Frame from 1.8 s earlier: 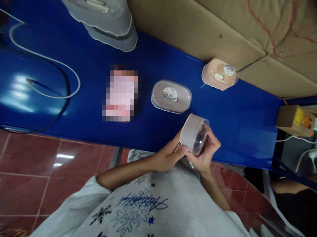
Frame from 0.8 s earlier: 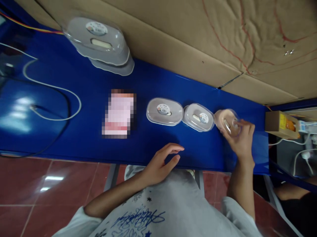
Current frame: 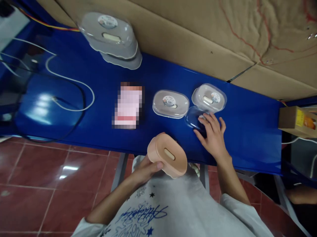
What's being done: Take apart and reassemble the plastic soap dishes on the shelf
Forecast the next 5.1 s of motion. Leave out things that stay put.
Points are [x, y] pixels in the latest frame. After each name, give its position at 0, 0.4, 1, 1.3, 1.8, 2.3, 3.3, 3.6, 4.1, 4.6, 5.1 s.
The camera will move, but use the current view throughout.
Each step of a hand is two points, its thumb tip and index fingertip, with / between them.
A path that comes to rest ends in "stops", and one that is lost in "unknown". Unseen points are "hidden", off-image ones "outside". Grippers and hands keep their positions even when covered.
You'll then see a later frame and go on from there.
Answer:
peach slotted soap dish body: [167, 155] [164, 149] [170, 140] [174, 115] [179, 107] stops
clear lid with sticker: [198, 118] [204, 111] [204, 111] [204, 111] [204, 111] [204, 111] [190, 136] [176, 137] [173, 143] [179, 137] [200, 126]
cream soap dish base: [169, 154] [166, 149] [161, 150] [164, 138] [175, 135] [181, 141] [182, 138] [171, 137] [169, 142] [171, 138] [164, 139]
grey slotted soap dish body: [170, 105] [172, 95] [173, 84] stops
clear lid with sticker: [170, 103] [171, 91] [173, 81] stops
left hand: [160, 165]/[168, 140] [159, 159]/[166, 132] [167, 155]/[162, 128] [163, 151]/[150, 127] [165, 150]/[173, 140] [160, 146]/[160, 131] [176, 137]/[185, 132] [168, 143]/[172, 132] [168, 150]/[175, 138] [160, 137]/[173, 133] [151, 136]/[158, 129]
right hand: [196, 132]/[198, 120] [178, 126]/[169, 114] [174, 153]/[171, 128] [172, 129]/[171, 110] [179, 143]/[173, 131] [178, 155]/[179, 133] [187, 154]/[187, 141] [179, 153]/[174, 145] [179, 157]/[174, 152] [185, 152]/[185, 138] [191, 131]/[190, 118]

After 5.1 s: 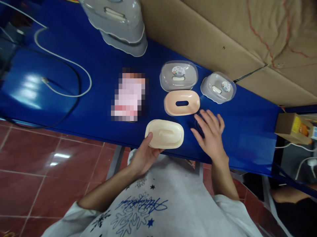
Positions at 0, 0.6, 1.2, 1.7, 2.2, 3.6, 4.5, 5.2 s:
grey slotted soap dish body: [218, 89] [218, 89] [218, 89] [218, 89] [218, 89] [217, 87] [175, 137] [175, 142]
clear lid with sticker: [221, 86] [221, 86] [221, 86] [221, 86] [221, 86] [220, 85] [194, 128] [205, 97]
cream soap dish base: hidden hidden hidden hidden hidden hidden [178, 137] [161, 140]
peach slotted soap dish body: [182, 103] [178, 129] [178, 128] [179, 128] [183, 131] [214, 77] stops
clear lid with sticker: [204, 124] [212, 124] [212, 124] [211, 122] [190, 133] [217, 74] stops
cream soap dish base: [164, 134] [179, 130] [179, 128] [179, 128] [186, 131] hidden hidden hidden
left hand: [152, 130]/[159, 124] [164, 128]/[176, 122] [170, 131]/[174, 120] [164, 122]/[173, 118] [170, 130]/[185, 122] [181, 145]/[190, 134] [171, 147]/[171, 122] [169, 155]/[170, 127]
right hand: [193, 128]/[193, 114] [181, 147]/[170, 140] [180, 146]/[173, 137] [199, 135]/[212, 116] [180, 149]/[190, 133] [212, 102]/[221, 85] [194, 147]/[194, 128] [179, 161]/[177, 134]

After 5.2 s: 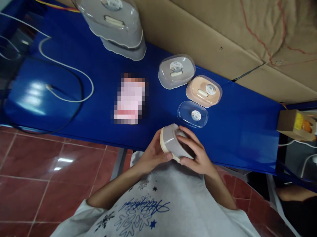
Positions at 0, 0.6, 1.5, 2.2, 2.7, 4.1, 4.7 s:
grey slotted soap dish body: [177, 143] [193, 122] [195, 116] [184, 129] [181, 131] [180, 125] [186, 128]
clear lid with sticker: [193, 114] [193, 114] [193, 114] [193, 114] [193, 114] [186, 128] [192, 131]
cream soap dish base: [163, 142] [169, 139] [175, 132] [167, 133] [181, 132] [181, 125] [191, 128]
left hand: [172, 156]/[171, 128] [165, 154]/[154, 125] [166, 144]/[166, 122] [175, 144]/[170, 119] [173, 131]/[174, 124] [174, 138]/[172, 119] [192, 151]/[181, 121]
right hand: [182, 162]/[178, 135] [189, 134]/[190, 120] [174, 150]/[170, 145] [187, 145]/[182, 138] [181, 148]/[174, 142] [183, 141]/[193, 124] [186, 139]/[201, 131]

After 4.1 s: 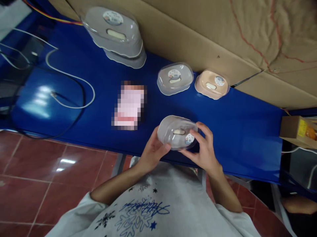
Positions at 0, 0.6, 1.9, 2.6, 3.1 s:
grey slotted soap dish body: [176, 132] [182, 136] [178, 136] [176, 136] [200, 115]
clear lid with sticker: [182, 135] [189, 139] [183, 138] [180, 139] [203, 113]
cream soap dish base: [178, 132] [188, 135] [181, 136] [179, 136] hidden
left hand: [170, 146]/[169, 125] [188, 159]/[179, 128] [178, 155]/[177, 124] [168, 139]/[188, 132] [173, 138]/[173, 122]
right hand: [180, 148]/[190, 131] [184, 146]/[198, 138] [178, 154]/[198, 127] [174, 151]/[195, 124] [196, 126]/[212, 106]

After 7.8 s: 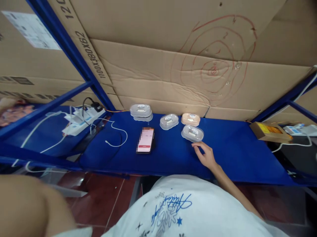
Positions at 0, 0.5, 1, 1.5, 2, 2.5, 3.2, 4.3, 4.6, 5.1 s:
grey slotted soap dish body: [169, 122] [169, 122] [169, 122] [172, 125] [177, 125] [177, 138] [182, 140] [178, 133] stops
clear lid with sticker: [169, 120] [169, 120] [169, 120] [173, 123] [176, 122] [176, 135] [179, 135] [184, 126] [186, 127] [170, 121]
cream soap dish base: hidden hidden hidden hidden hidden hidden [179, 137] [177, 143] [177, 143] [181, 151]
right hand: [195, 147]/[191, 145] [181, 152]/[176, 153] [179, 159]/[178, 162] [182, 152]/[180, 156] [189, 141]/[188, 134] [183, 144]/[184, 133] [186, 149]/[183, 133] [188, 135]/[191, 124] [188, 136]/[192, 125] [175, 128]/[174, 118]

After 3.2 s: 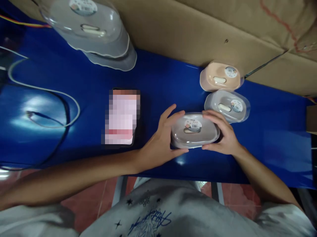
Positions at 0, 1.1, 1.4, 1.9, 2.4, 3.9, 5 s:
grey slotted soap dish body: [195, 132] [188, 113] [184, 108] [186, 108] [185, 108] [184, 139] [181, 129]
clear lid with sticker: [195, 128] [209, 106] [210, 106] [176, 83] [173, 81] [173, 81] [185, 128]
cream soap dish base: [193, 130] [186, 141] [186, 141] [188, 148] [187, 148] [185, 142] [179, 129]
left hand: [188, 152]/[182, 115] [181, 133]/[176, 103] [185, 145]/[194, 127] [185, 162]/[191, 150] [184, 163]/[190, 138] [180, 132]/[178, 121] [164, 115]/[176, 114]
right hand: [198, 150]/[200, 117] [209, 123]/[222, 100] [206, 122]/[220, 101] [184, 100]/[187, 75] [185, 108]/[189, 76] [197, 151]/[193, 111] [190, 146]/[193, 118]

